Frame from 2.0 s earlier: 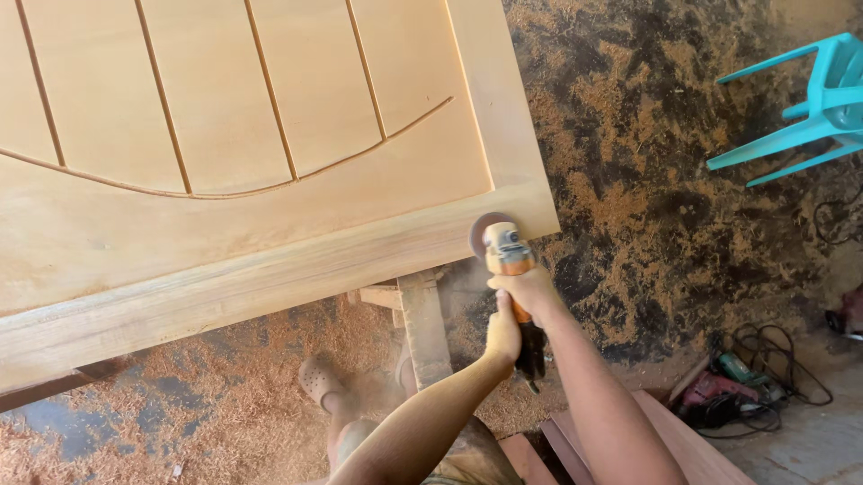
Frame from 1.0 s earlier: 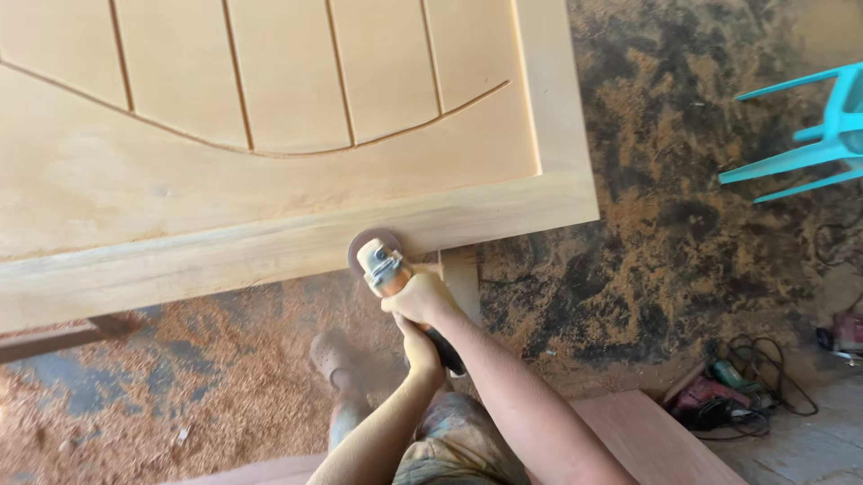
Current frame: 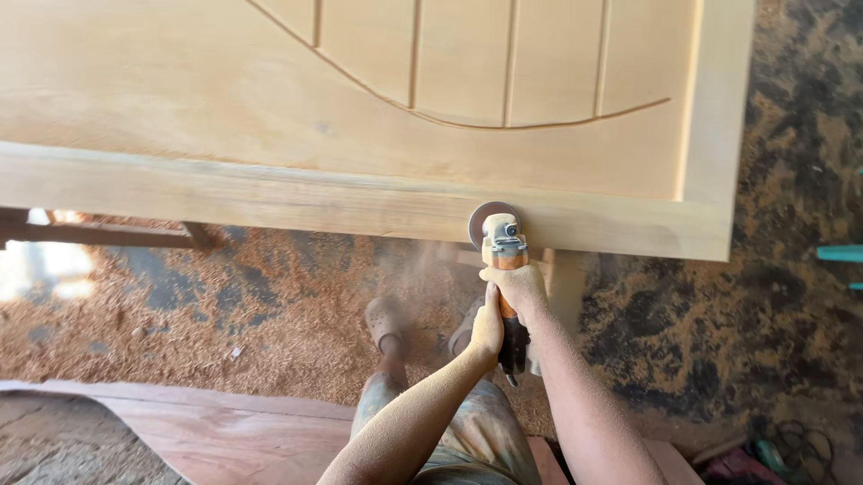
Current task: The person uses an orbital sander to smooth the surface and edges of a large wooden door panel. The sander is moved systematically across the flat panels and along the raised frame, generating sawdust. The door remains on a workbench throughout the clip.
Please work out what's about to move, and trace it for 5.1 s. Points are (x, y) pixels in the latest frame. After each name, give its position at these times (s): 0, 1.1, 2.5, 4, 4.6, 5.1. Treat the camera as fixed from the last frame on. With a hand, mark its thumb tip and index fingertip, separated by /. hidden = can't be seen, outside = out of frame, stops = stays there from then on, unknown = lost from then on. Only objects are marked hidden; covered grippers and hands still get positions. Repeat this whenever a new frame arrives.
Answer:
orange and black disc sander: (508, 268) (458, 286) (435, 285) (627, 260) (689, 260) (639, 249)
left hand: (488, 283)/(519, 304) (437, 301)/(469, 323) (414, 303)/(448, 307) (603, 270)/(622, 303) (665, 264)/(670, 302) (625, 265)/(654, 288)
right hand: (485, 275)/(495, 269) (430, 293)/(440, 287) (406, 295)/(420, 285) (608, 260)/(614, 256) (673, 252)/(670, 250) (624, 259)/(628, 256)

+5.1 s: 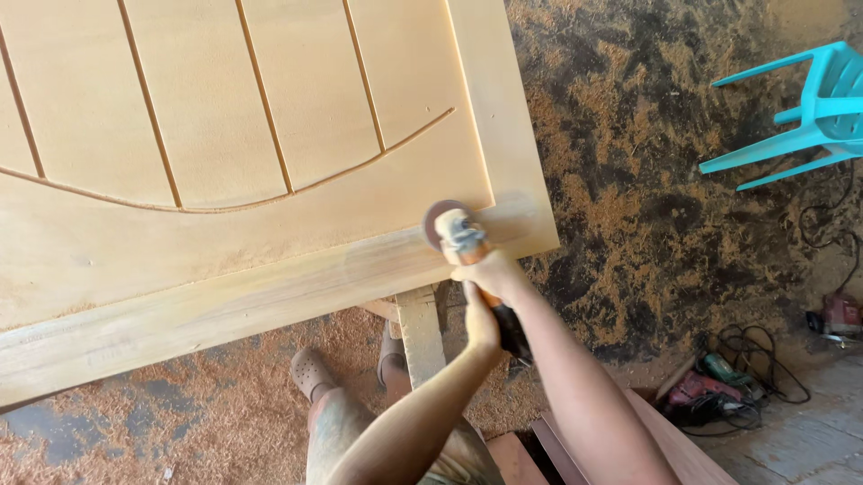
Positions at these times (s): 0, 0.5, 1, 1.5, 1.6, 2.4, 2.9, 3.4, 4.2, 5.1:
orange and black disc sander: (473, 263) (469, 276) (309, 315) (18, 397) (1, 405) (168, 337) outside outside (62, 377) (216, 370)
left hand: (464, 284)/(504, 293) (453, 296)/(485, 308) (300, 342)/(343, 332) (7, 433)/(90, 399) (0, 443)/(85, 407) (143, 363)/(209, 375) outside/(43, 401) outside (39, 399)/(120, 392) (197, 385)/(242, 418)
right hand: (457, 281)/(465, 273) (442, 288)/(450, 276) (282, 341)/(297, 326) outside/(22, 408) outside/(20, 404) (131, 358)/(152, 345) outside outside (10, 401)/(44, 382) (174, 384)/(192, 372)

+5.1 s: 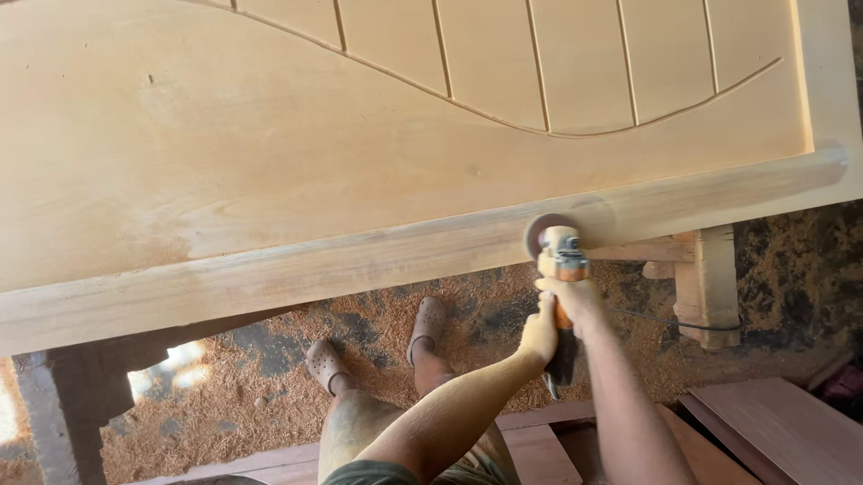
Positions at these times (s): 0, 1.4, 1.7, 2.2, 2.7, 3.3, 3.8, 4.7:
orange and black disc sander: (565, 280) (264, 314) (241, 338) (475, 308) (469, 306) (322, 315) (202, 331) (443, 292)
left hand: (543, 293)/(569, 328) (267, 346)/(309, 342) (318, 337)/(357, 336) (443, 320)/(472, 334) (444, 313)/(482, 336) (298, 334)/(347, 342) (199, 360)/(259, 349) (418, 297)/(452, 327)
right hand: (539, 287)/(544, 280) (223, 346)/(245, 332) (214, 366)/(248, 334) (444, 319)/(457, 311) (441, 312)/(451, 299) (288, 331)/(303, 318) (170, 361)/(198, 346) (408, 292)/(423, 278)

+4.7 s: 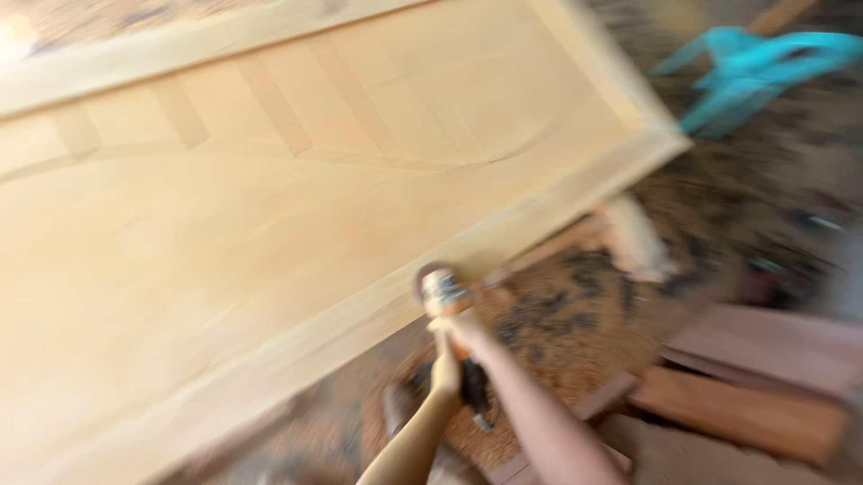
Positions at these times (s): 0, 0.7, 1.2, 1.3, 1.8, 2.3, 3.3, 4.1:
orange and black disc sander: (453, 321) (258, 404) outside outside (261, 400) (332, 360) outside (144, 469)
left hand: (433, 334)/(469, 353) (233, 435)/(297, 422) outside outside (245, 425)/(307, 412) (313, 378)/(361, 392) outside outside/(201, 474)
right hand: (427, 328)/(433, 314) (235, 433)/(253, 416) outside outside (227, 428)/(247, 411) (301, 375)/(310, 364) outside outside/(129, 482)

